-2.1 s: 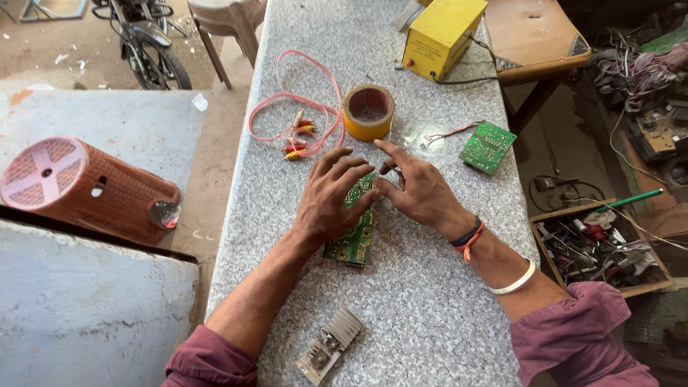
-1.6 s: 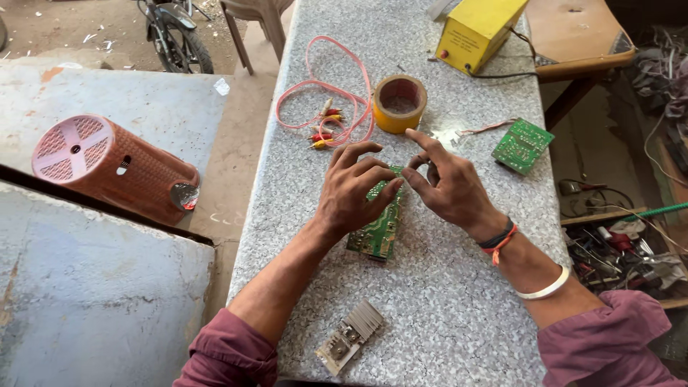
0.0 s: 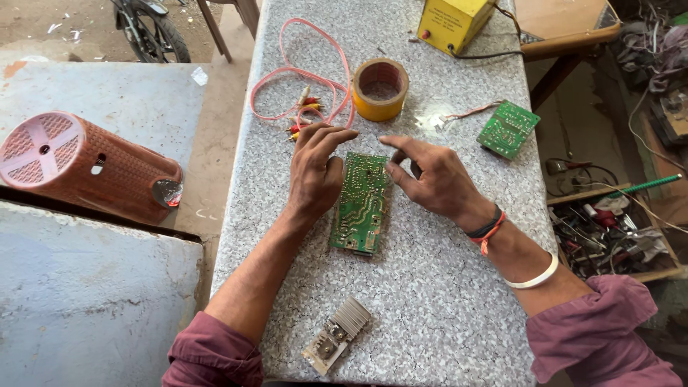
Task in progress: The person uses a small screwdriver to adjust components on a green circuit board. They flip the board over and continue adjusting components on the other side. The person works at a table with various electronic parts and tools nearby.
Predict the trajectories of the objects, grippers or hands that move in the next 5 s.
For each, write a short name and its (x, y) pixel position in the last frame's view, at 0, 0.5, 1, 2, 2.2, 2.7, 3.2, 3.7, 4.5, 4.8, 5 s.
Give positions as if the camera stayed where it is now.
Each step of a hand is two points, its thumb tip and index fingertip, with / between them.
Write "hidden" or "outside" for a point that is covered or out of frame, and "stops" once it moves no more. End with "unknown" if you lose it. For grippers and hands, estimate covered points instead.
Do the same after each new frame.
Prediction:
left hand: (331, 161)/(352, 133) (331, 159)/(351, 133) (367, 163)/(371, 142) (339, 145)/(365, 127) (342, 148)/(363, 125) (385, 182)/(360, 117) (386, 192)/(376, 150) stops
right hand: (386, 168)/(382, 136) (385, 171)/(379, 142) (394, 156)/(396, 134) (391, 171)/(392, 146) (396, 160)/(391, 148) (399, 161)/(394, 142) (397, 175)/(392, 163) (397, 175)/(394, 164) (399, 170)/(393, 161) (395, 167)/(391, 156) (391, 171)/(385, 159)

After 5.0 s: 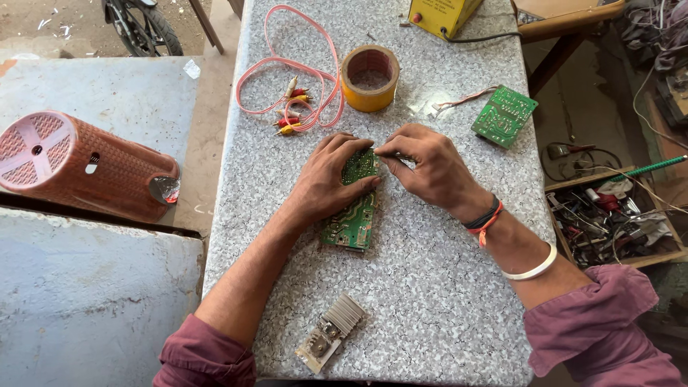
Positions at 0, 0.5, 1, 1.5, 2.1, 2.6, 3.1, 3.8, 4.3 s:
left hand: (377, 183)/(369, 142) (380, 182)/(369, 140) (383, 182)/(372, 140) (381, 182)/(371, 141) (352, 147)/(352, 121) (357, 159)/(354, 123) (360, 167)/(356, 153) stops
right hand: (385, 163)/(378, 151) (385, 169)/(379, 157) (389, 162)/(384, 150) (387, 169)/(381, 156) (386, 162)/(380, 144) (387, 159)/(378, 129) (384, 166)/(371, 125) stops

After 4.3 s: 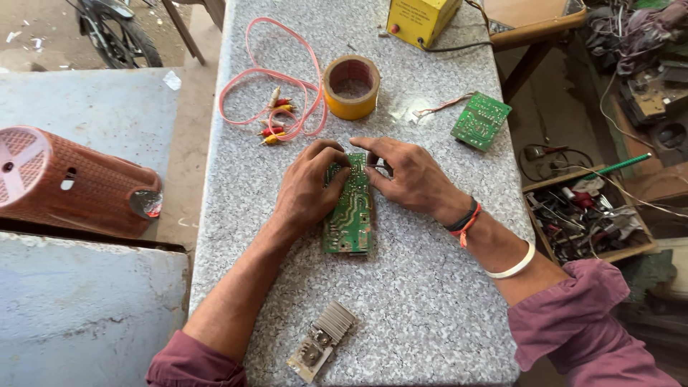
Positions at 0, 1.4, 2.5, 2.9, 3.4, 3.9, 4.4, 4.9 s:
small screwdriver: (381, 167) (376, 165) (375, 163) (376, 163) (378, 163) (384, 160) (390, 157) (391, 157)
left hand: (347, 174)/(344, 164) (349, 171)/(347, 162) (348, 171)/(345, 163) (350, 170)/(345, 163) (353, 171)/(349, 153) (357, 176)/(352, 155) (352, 169)/(345, 148) (362, 185)/(355, 153)
right hand: (365, 172)/(352, 137) (359, 178)/(350, 143) (361, 176)/(354, 152) (361, 176)/(354, 153) (363, 176)/(355, 150) (368, 170)/(363, 136) (383, 163)/(375, 146) (381, 163)/(370, 153)

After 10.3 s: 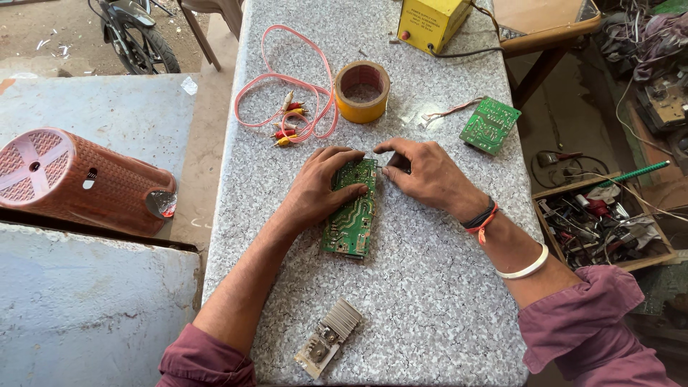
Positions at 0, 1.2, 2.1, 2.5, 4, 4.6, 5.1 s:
small screwdriver: (389, 167) (392, 160) (399, 172) (395, 170) (399, 167) stops
right hand: (386, 172)/(378, 151) (388, 165)/(385, 157) (385, 183)/(380, 174) (386, 173)/(383, 165) (385, 176)/(380, 166) (392, 169)/(388, 159) (391, 171)/(388, 165)

